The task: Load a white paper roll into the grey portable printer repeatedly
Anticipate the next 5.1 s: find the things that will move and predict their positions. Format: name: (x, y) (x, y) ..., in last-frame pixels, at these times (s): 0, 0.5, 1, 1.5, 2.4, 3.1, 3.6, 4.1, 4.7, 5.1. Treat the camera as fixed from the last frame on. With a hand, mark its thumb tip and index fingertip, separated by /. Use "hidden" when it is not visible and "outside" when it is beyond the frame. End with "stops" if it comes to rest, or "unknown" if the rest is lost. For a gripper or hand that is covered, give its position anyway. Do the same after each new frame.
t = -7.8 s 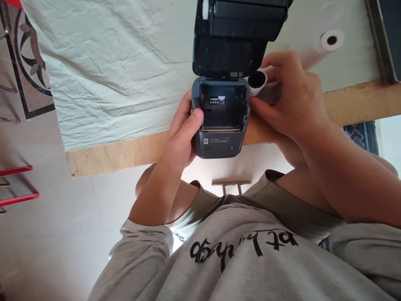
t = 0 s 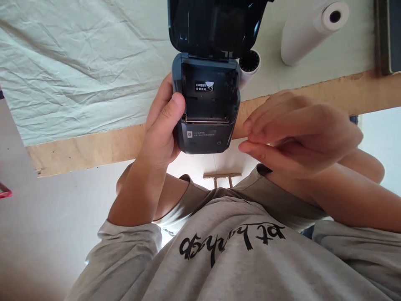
thick white paper roll with narrow core: (313, 33) (313, 33) (313, 33) (313, 33) (313, 33) (313, 33) (320, 30) (316, 42) (316, 44) (312, 49)
right hand: (244, 146)/(257, 160) (252, 153)/(236, 155) (253, 150)/(235, 153) (247, 144)/(233, 152) (251, 137)/(239, 161) unknown

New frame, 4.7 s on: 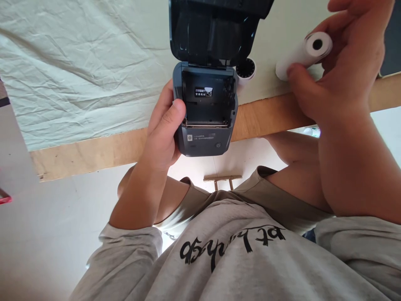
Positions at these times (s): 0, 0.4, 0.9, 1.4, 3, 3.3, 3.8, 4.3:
grey portable printer: (205, 109) (205, 109) (205, 109) (200, 116) (209, 109) (208, 109) (208, 114) (207, 115)
thick white paper roll with narrow core: (304, 56) (301, 60) (326, 30) (219, 91) (211, 113) hidden hidden hidden
left hand: (168, 99)/(199, 78) (171, 98)/(199, 79) (165, 99)/(198, 78) (177, 100)/(199, 82) (197, 139)/(191, 90) (199, 148)/(190, 91) (197, 133)/(199, 91) (192, 129)/(200, 89)
right hand: (293, 78)/(310, 18) (285, 80)/(290, 39) (323, 43)/outside (220, 105)/(212, 81) unknown

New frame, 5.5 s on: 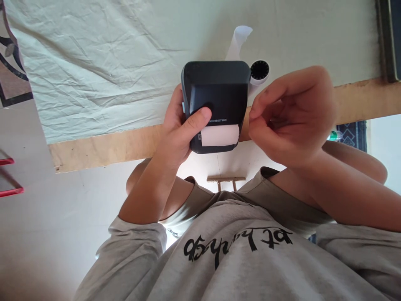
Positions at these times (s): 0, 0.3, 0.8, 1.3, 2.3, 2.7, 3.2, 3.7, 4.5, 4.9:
grey portable printer: (216, 105) (215, 106) (216, 104) (215, 104) (217, 103) (220, 99) (217, 107) (219, 106) (221, 104) (226, 97)
thick white paper roll with narrow core: hidden hidden hidden hidden hidden (219, 101) (216, 103) (387, 31) (301, 52) (305, 52)
left hand: (205, 105)/(207, 90) (204, 108)/(207, 89) (210, 114)/(205, 90) (212, 120)/(203, 89) (188, 89)/(197, 112) (193, 87)/(209, 83) (197, 87)/(212, 94) (195, 84)/(214, 87) (178, 75)/(215, 91) (205, 75)/(220, 85)
right hand: (253, 119)/(260, 113) (257, 116)/(260, 115) (253, 117)/(259, 112) (231, 127)/(246, 102) (231, 125)/(247, 99) (261, 73)/(281, 66) (228, 107)/(221, 96) (265, 77)/(275, 63) (285, 74)/(309, 48) (292, 68)/(303, 52)

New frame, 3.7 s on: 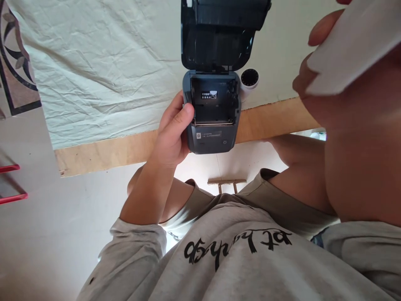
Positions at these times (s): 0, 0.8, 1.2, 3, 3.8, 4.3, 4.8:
grey portable printer: (212, 111) (214, 109) (218, 102) (218, 101) (210, 104) (208, 107) (214, 102)
thick white paper roll with narrow core: (357, 42) (287, 61) (290, 61) (305, 49) stops
thin white paper roll with wide black core: (249, 83) (249, 83) (249, 83) (249, 83) (251, 79) (260, 107) (284, 97)
left hand: (188, 93)/(207, 94) (173, 85)/(208, 97) (198, 83)/(212, 92) (188, 85)/(219, 87) (187, 99)/(201, 87) (178, 98)/(198, 86) (186, 90)/(207, 83)
right hand: (253, 84)/(263, 71) (274, 80)/(293, 57) (280, 75)/(289, 60) (340, 89)/(323, 60) (260, 98)/(242, 77) (262, 109)/(257, 104) (272, 93)/(261, 80)

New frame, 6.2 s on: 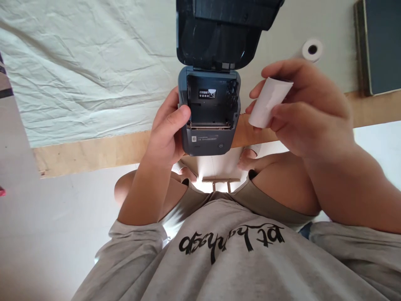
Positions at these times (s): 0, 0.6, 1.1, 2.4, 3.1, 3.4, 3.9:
grey portable printer: (209, 110) (207, 118) (204, 116) (214, 109) (214, 115) stops
thin white paper roll with wide black core: (269, 103) (229, 95) (210, 107) (214, 113) hidden hidden hidden
left hand: (181, 97)/(203, 89) (176, 102)/(199, 91) (176, 102)/(197, 97) (206, 134)/(191, 79) (200, 127)/(207, 94) (198, 124)/(206, 95) (189, 98)/(199, 107)
right hand: (265, 109)/(262, 78) (231, 105)/(215, 81) (219, 105)/(218, 115) (281, 94)/(288, 26) (218, 133)/(222, 79) (217, 131)/(221, 78) (224, 127)/(222, 76)

